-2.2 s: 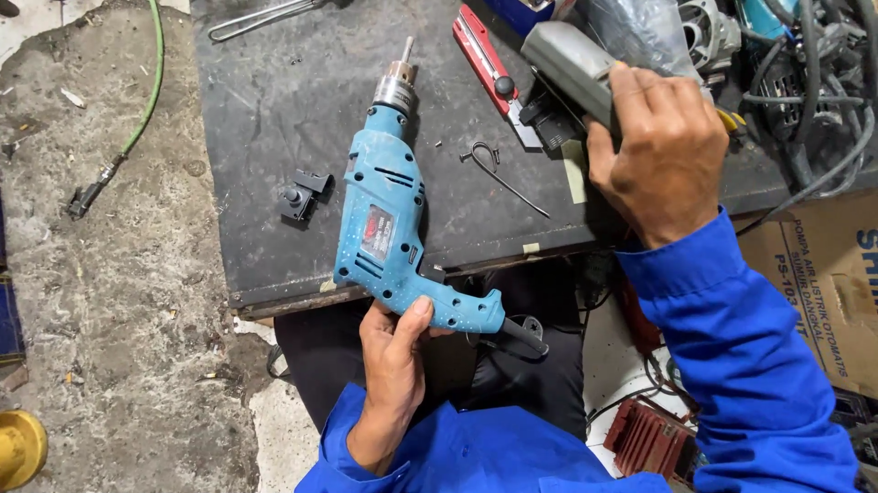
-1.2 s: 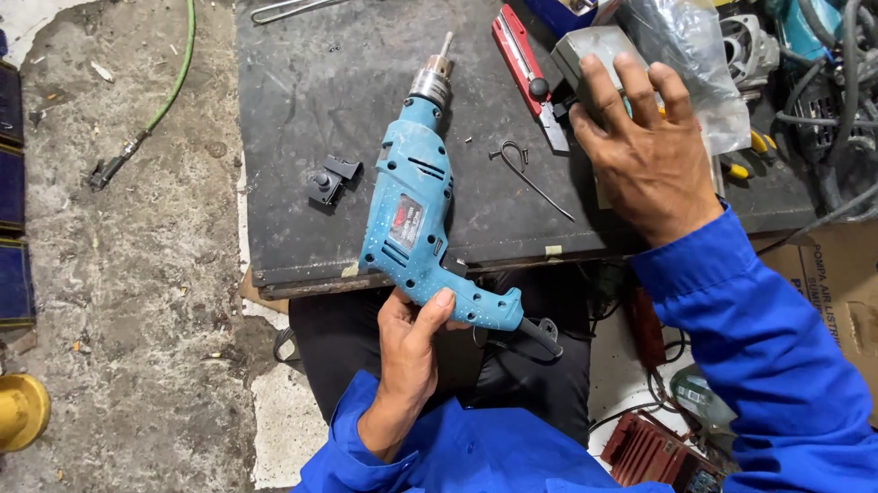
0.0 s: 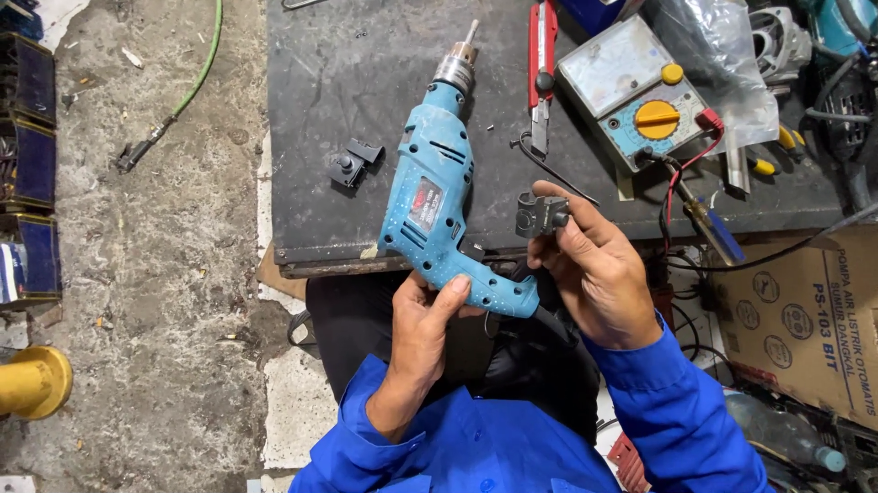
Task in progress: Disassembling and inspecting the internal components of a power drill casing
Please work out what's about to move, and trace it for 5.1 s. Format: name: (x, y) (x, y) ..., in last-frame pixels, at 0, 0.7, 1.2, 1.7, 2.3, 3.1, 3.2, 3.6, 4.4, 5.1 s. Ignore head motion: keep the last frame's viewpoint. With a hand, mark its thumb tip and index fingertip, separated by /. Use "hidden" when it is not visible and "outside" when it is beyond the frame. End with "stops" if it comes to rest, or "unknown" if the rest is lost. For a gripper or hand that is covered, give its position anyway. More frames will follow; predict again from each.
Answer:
blue power drill: (431, 199) (422, 195) (427, 196) (428, 197) (421, 192) (414, 186) (415, 185) (415, 185) (404, 183) (386, 184)
black trigger switch: (540, 215) (533, 223) (502, 256) (485, 264) (497, 256) (498, 249) (501, 244) (498, 243) (449, 250) (440, 249)
left hand: (464, 280)/(465, 268) (448, 288)/(446, 275) (455, 275)/(450, 281) (452, 270)/(447, 277) (436, 271)/(436, 279) (419, 261)/(425, 269) (415, 257)/(431, 268) (391, 252)/(423, 267) (363, 239)/(394, 260) (346, 250)/(399, 263)
right hand: (563, 222)/(537, 187) (551, 229)/(532, 196) (515, 276)/(522, 250) (499, 295)/(497, 265) (494, 284)/(525, 222) (506, 266)/(524, 220) (505, 268)/(539, 213) (498, 266)/(538, 216) (448, 271)/(474, 231) (442, 275)/(467, 228)

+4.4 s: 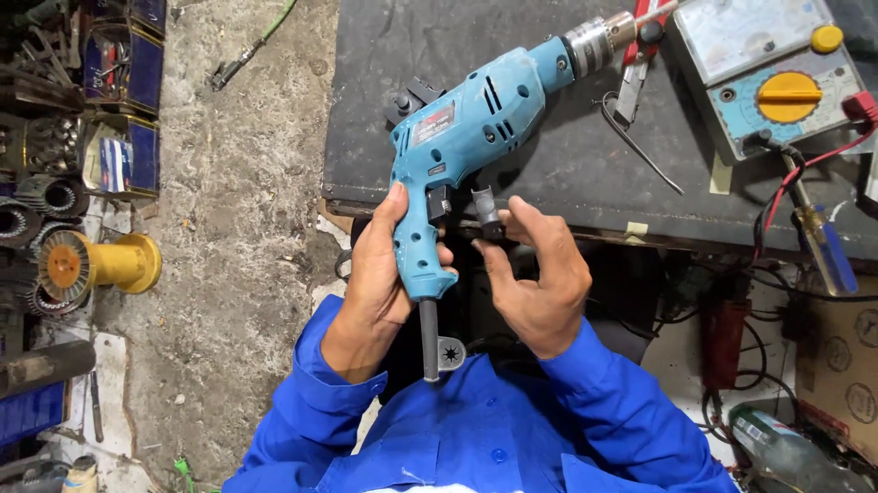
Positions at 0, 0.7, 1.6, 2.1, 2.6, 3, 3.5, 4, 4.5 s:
blue power drill: (453, 133) (434, 131) (399, 145) (412, 135) (440, 124) (455, 136) stops
black trigger switch: (487, 214) (477, 211) (424, 230) (462, 230) (516, 246) (515, 240) (519, 244) (489, 249) (500, 264)
black trigger switch: (410, 103) (410, 103) (410, 103) (410, 103) (410, 103) (410, 103) (411, 104) (416, 206) (477, 265)
left hand: (402, 186)/(432, 214) (384, 196)/(437, 218) (371, 210)/(427, 215) (379, 206)/(438, 210) (428, 199)/(465, 219) (420, 213)/(445, 245) (415, 131)/(402, 77) (412, 224)/(388, 203) (463, 271)/(454, 256)
right hand: (482, 236)/(518, 198) (475, 239)/(511, 193) (424, 249)/(444, 210) (455, 246)/(481, 208) (500, 268)/(534, 236) (504, 260)/(532, 229) (510, 266)/(538, 234) (479, 261)/(508, 228) (492, 274)/(520, 244)

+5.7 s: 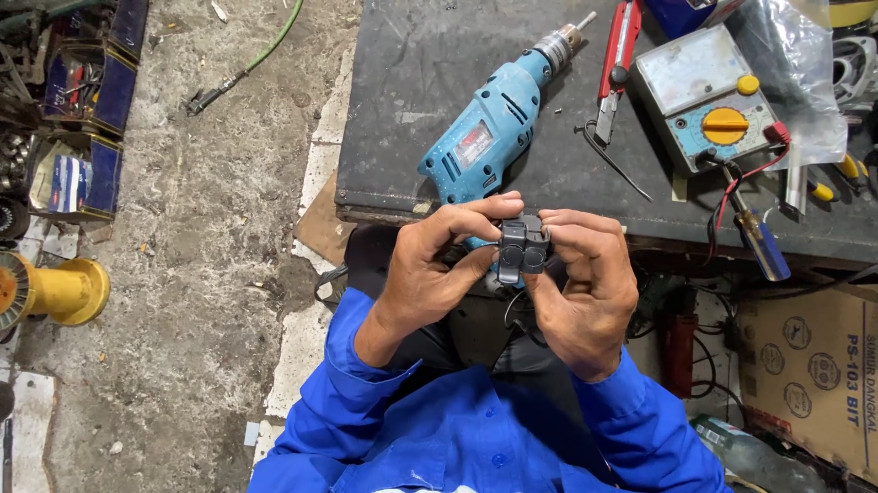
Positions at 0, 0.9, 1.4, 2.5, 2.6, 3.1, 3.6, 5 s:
blue power drill: (479, 141) (479, 141) (479, 141) (491, 142) (492, 141) (498, 132) (491, 139) (486, 137)
black trigger switch: (535, 242) (578, 212) (554, 178) stops
black trigger switch: (510, 251) (425, 107) (416, 99) stops
left hand: (506, 252)/(499, 236) (415, 117)/(426, 85) (422, 211)/(419, 206) (521, 245)/(516, 264) (511, 241)/(504, 243) (526, 241)/(522, 175) (511, 238)/(460, 141) (468, 248)/(443, 233)
right hand: (517, 253)/(548, 230) (576, 217)/(596, 191) (545, 196)/(564, 160) (554, 255)/(562, 212) (556, 252)/(563, 208) (541, 258)/(561, 207) (512, 245)/(543, 193) (499, 244)/(528, 201)

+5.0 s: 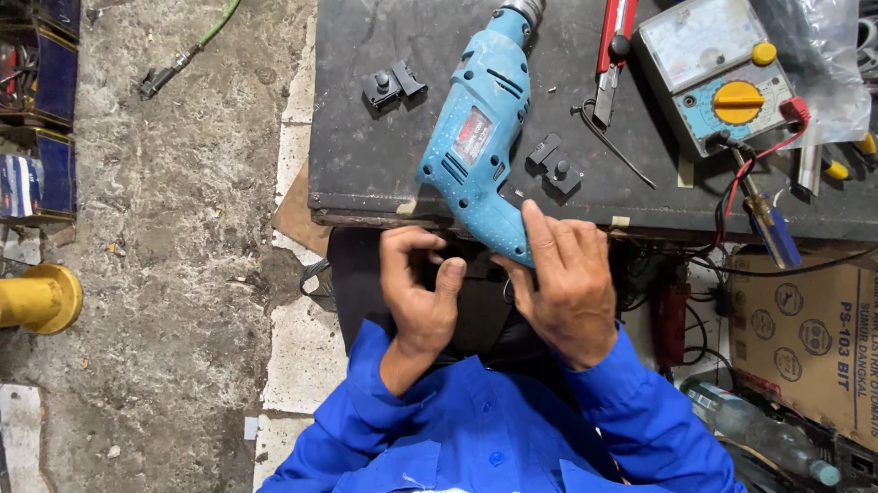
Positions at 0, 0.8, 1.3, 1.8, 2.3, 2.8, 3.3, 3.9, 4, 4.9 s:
blue power drill: (477, 134) (451, 199) (428, 196) (391, 194) (394, 184) (419, 158) (428, 154) (433, 127) (444, 127) (465, 126)
left hand: (462, 259)/(433, 240) (450, 265)/(444, 264) (402, 266)/(420, 258) (368, 247)/(363, 232) (335, 222)/(347, 172) (396, 193)/(407, 176) (406, 165)/(438, 156) (384, 160)/(460, 163) (392, 173)/(474, 176) (399, 183)/(407, 122)
right hand: (495, 251)/(527, 204) (463, 308)/(474, 287) (448, 307)/(469, 294) (432, 314)/(453, 285) (426, 299)/(437, 268) (433, 285)/(457, 250) (431, 289)/(475, 246) (455, 258)/(480, 222) (462, 248)/(484, 215) (471, 250)/(497, 244)

